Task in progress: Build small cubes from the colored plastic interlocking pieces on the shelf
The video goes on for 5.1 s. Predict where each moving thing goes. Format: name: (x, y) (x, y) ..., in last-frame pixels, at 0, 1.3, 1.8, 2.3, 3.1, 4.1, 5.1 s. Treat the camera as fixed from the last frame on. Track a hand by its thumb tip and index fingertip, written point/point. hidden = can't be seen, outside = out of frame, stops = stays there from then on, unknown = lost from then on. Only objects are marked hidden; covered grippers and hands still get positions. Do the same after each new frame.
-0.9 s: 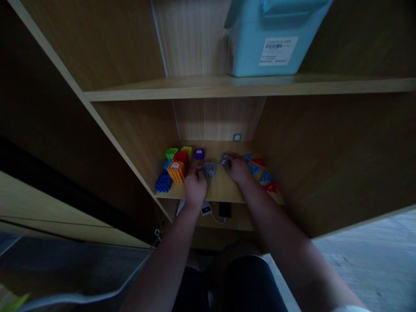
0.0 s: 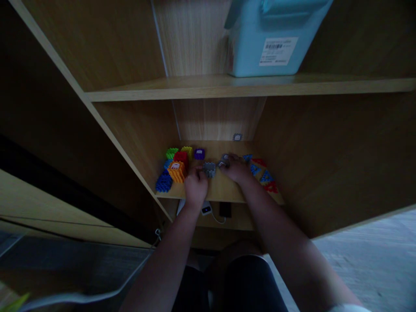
gray square piece with white center: (221, 164) (221, 161) (222, 161) (221, 163) (211, 162) stops
right hand: (221, 165)/(224, 158) (228, 166)/(222, 164) (225, 165)/(222, 161) (222, 167)/(221, 163) (213, 169)/(223, 162) (212, 171)/(220, 162) (229, 164)/(225, 161)

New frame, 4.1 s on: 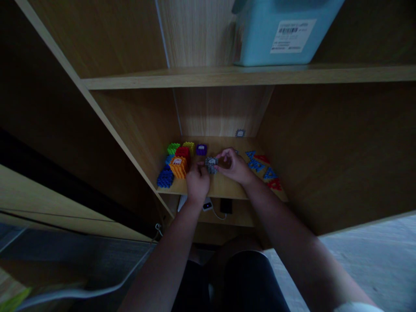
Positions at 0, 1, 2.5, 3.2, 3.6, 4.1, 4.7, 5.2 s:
gray square piece with white center: hidden (225, 154) (218, 152) (213, 159) stops
right hand: (214, 167)/(223, 158) (232, 160)/(227, 157) (221, 158)/(226, 156) (216, 166)/(224, 162) (215, 166)/(224, 162) (215, 167)/(221, 160) stops

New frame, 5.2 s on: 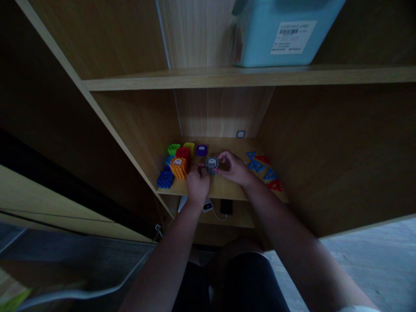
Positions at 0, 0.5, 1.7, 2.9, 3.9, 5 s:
gray square piece with white center: (240, 133) (240, 133) (230, 134) (213, 156) (212, 160) (212, 161)
left hand: (201, 169)/(205, 166) (202, 169)/(203, 165) (201, 167)/(204, 166) (194, 163)/(202, 169) (202, 168)/(205, 165) (203, 169)/(206, 166)
right hand: (214, 170)/(219, 160) (236, 147)/(234, 144) (232, 134)/(237, 133) (216, 164)/(220, 157) (216, 167)/(218, 159) (214, 169)/(217, 159)

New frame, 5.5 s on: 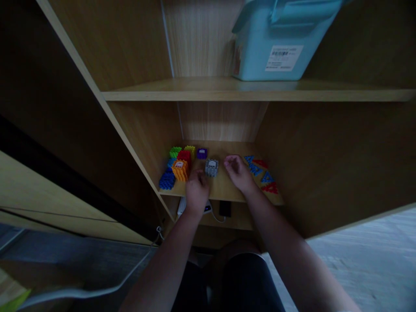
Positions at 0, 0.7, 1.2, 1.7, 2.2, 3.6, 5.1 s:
left hand: (201, 175)/(204, 171) (204, 179)/(207, 177) (205, 178)/(208, 178) (205, 178)/(208, 178) (206, 179)/(207, 178) (205, 176)/(205, 177) (206, 182)/(206, 181)
right hand: (225, 164)/(226, 160) (216, 179)/(219, 165) (216, 177)/(218, 165) (215, 177)/(218, 166) (215, 178)/(217, 164) stops

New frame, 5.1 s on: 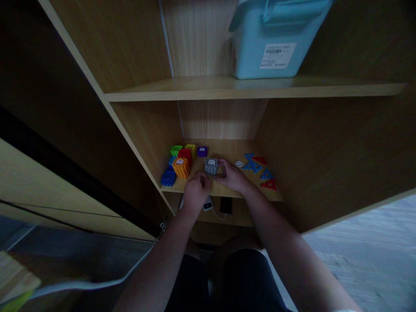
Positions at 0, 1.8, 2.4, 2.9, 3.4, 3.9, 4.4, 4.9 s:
stack of gray square pieces: (211, 167) (200, 156) stops
gray square piece with white center: (211, 162) (200, 152) stops
small white printed tile: (239, 164) hidden (215, 169) (215, 169) (199, 175) (196, 171) stops
light blue triangle piece: (248, 166) (248, 166) (248, 166) (248, 166) (248, 166) (248, 166) (248, 166) (232, 170)
left hand: (206, 179)/(206, 178) (205, 290)/(204, 277) (204, 290)/(203, 277) (204, 291)/(204, 278) (206, 293)/(203, 280) (203, 293)/(204, 281) (204, 290)/(204, 277) (205, 287)/(204, 274)
right hand: (216, 178)/(216, 161) (233, 164)/(233, 157) (218, 170)/(218, 170) (216, 172)/(215, 170) (201, 177)/(200, 178) (198, 172)/(196, 174) (224, 164)/(227, 161) (229, 168)/(232, 165)

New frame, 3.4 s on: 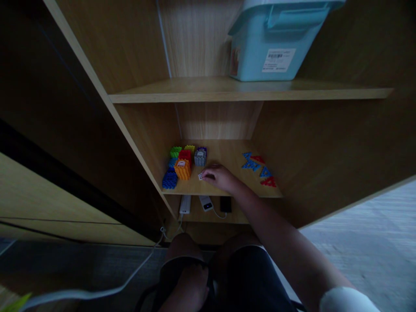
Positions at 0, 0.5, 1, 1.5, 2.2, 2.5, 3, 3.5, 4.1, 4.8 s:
light blue triangle piece: (248, 165) (248, 165) (248, 165) (234, 169) (222, 168) stops
light blue triangle piece: (254, 166) (254, 166) (254, 166) hidden hidden hidden hidden (239, 165) (242, 162) (234, 167)
left hand: (212, 294)/(209, 281) (210, 295)/(209, 282) (210, 291)/(209, 278) (212, 288)/(210, 275) (244, 236)/(249, 231) (240, 190)/(240, 188) (226, 175)/(227, 171) (215, 171)/(217, 170) (219, 171)/(221, 171) (224, 171)/(225, 170)
right hand: (203, 178)/(202, 179) (199, 174)/(197, 175) (225, 165)/(227, 161) (229, 168)/(232, 165) (229, 168)/(229, 165) (238, 167)/(234, 164) unknown

